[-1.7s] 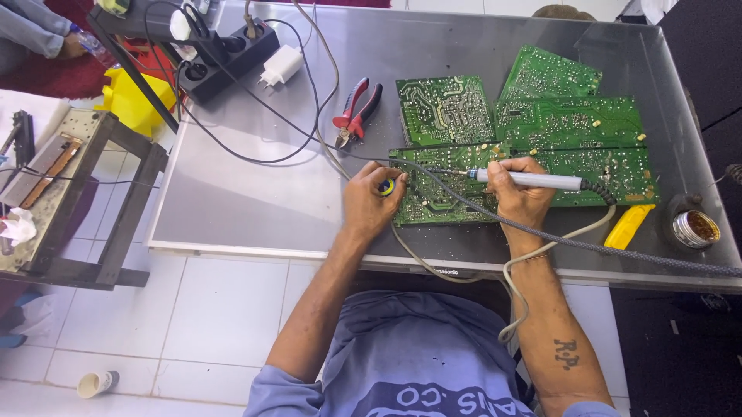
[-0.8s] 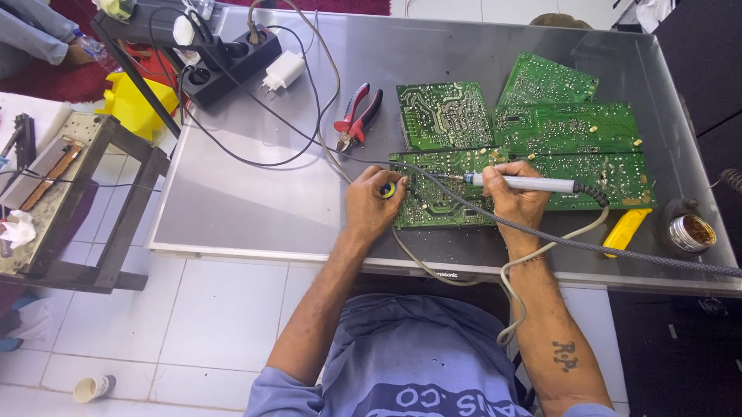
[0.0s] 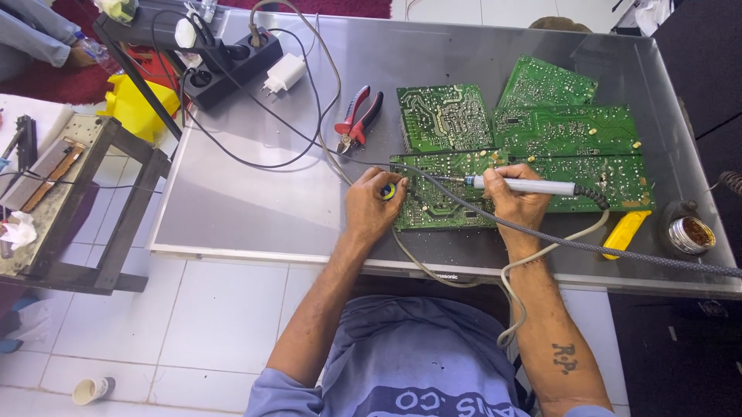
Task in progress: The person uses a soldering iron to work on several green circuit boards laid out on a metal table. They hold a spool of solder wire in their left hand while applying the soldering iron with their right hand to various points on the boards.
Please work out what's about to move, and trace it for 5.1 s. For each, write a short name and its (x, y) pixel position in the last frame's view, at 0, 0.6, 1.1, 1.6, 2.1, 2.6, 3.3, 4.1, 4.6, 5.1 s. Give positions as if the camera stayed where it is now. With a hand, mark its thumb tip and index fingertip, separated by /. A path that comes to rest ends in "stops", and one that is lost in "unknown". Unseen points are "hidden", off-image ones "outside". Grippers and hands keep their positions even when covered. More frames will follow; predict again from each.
grey soldering iron: (516, 185) (515, 184) (515, 185) (515, 185) (515, 184) (524, 185) (565, 210) (523, 234) (530, 239) (521, 244)
blue and yellow solder wire spool: (386, 192) (387, 192) (387, 192) (386, 192) (386, 192) (386, 192) (383, 193) (362, 230) (369, 233) (372, 234)
left hand: (405, 181)/(402, 181) (406, 181)/(402, 182) (406, 181)/(403, 182) (404, 181)/(402, 182) (405, 183)/(402, 183) (405, 182)/(401, 182) (402, 181)/(397, 182) (386, 215)/(383, 216) (390, 221)/(387, 222) (392, 224)/(389, 225)
right hand: (487, 169)/(491, 174) (486, 168)/(490, 173) (485, 168)/(490, 172) (486, 168)/(492, 173) (486, 167)/(491, 174) (495, 168)/(498, 171) (542, 192)/(545, 192) (496, 219)/(502, 219) (503, 227)/(509, 227) (489, 230)/(499, 230)

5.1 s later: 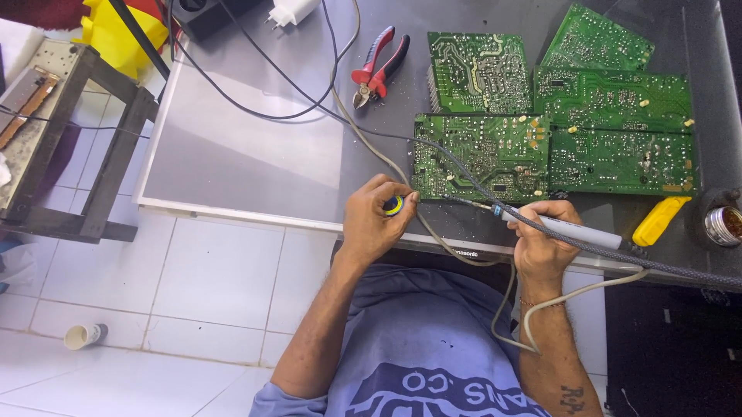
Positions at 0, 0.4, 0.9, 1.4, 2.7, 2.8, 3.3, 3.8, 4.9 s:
blue and yellow solder wire spool: (392, 205) (393, 206) (395, 207) (396, 207) (390, 204) (389, 203) (397, 207) (399, 209) (353, 186)
left hand: (416, 195)/(413, 196) (418, 195)/(413, 198) (418, 196)/(412, 199) (418, 196)/(414, 198) (413, 191)/(411, 193) (412, 189)/(410, 192) (420, 202)/(417, 204) (420, 203)/(416, 206) (374, 185)/(361, 174)
right hand: (520, 209)/(530, 209) (526, 208)/(536, 209) (514, 210)/(524, 212) (509, 209)/(519, 212) (514, 208)/(523, 210) (518, 208)/(527, 209) (512, 205)/(521, 206) (508, 204)/(515, 207) (523, 203)/(530, 202)

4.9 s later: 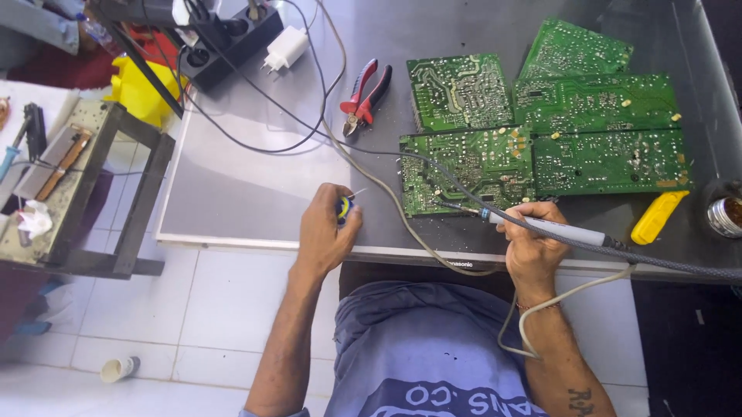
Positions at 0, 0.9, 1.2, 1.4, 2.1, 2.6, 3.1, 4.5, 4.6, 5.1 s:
grey soldering iron: (540, 227) (543, 227) (543, 228) (541, 227) (544, 231) (543, 230) (544, 229) (650, 204) (645, 209) (636, 202)
blue and yellow solder wire spool: (343, 208) (325, 206) (331, 205) (330, 200) (331, 204) (327, 202) stops
left hand: (362, 206)/(350, 197) (342, 220)/(330, 194) (358, 212)/(331, 197) (350, 200)/(331, 194) (345, 203)/(336, 194) (350, 205)/(333, 192) (355, 189)/(324, 181) (458, 212)/(452, 180) (452, 212)/(449, 183) (457, 220)/(457, 197)
right hand: (507, 211)/(515, 210) (507, 211)/(514, 211) (507, 211)/(512, 212) (506, 212)/(512, 213) (508, 214)/(512, 215) (508, 215)/(514, 216) (512, 214)/(518, 212) (615, 181)/(620, 189) (608, 186)/(614, 195) (599, 183)/(605, 189)

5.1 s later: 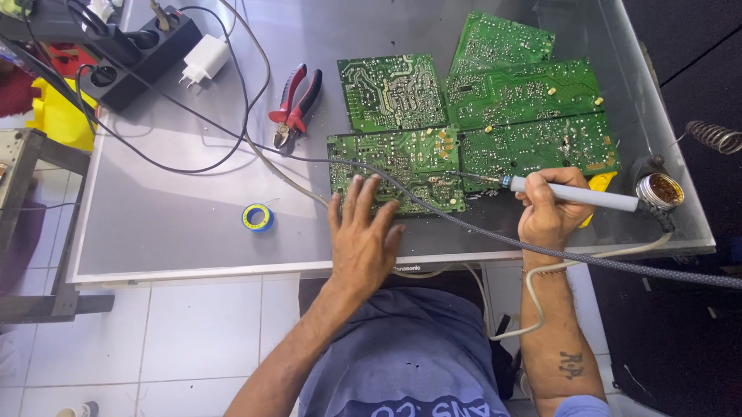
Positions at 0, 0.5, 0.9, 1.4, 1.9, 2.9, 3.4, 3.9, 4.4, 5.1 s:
grey soldering iron: (566, 192) (555, 211) (548, 211) stops
left hand: (400, 226)/(397, 203) (414, 233)/(400, 212) stops
right hand: (531, 176)/(537, 182) (521, 188)/(529, 194) (514, 188)/(521, 194) (514, 190)/(523, 196) (508, 190)/(518, 197) stops

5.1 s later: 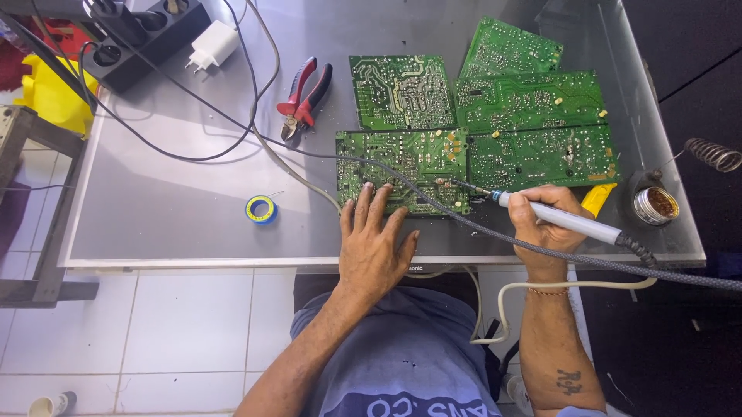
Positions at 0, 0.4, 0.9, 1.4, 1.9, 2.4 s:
grey soldering iron: (552, 215) (552, 215) (572, 217) (576, 209) (569, 210) (586, 155)
right hand: (515, 191)/(523, 198) (515, 192)/(524, 198) (538, 190)/(546, 197) (550, 188)/(553, 192) (543, 190)/(547, 192) (550, 147)/(554, 152)

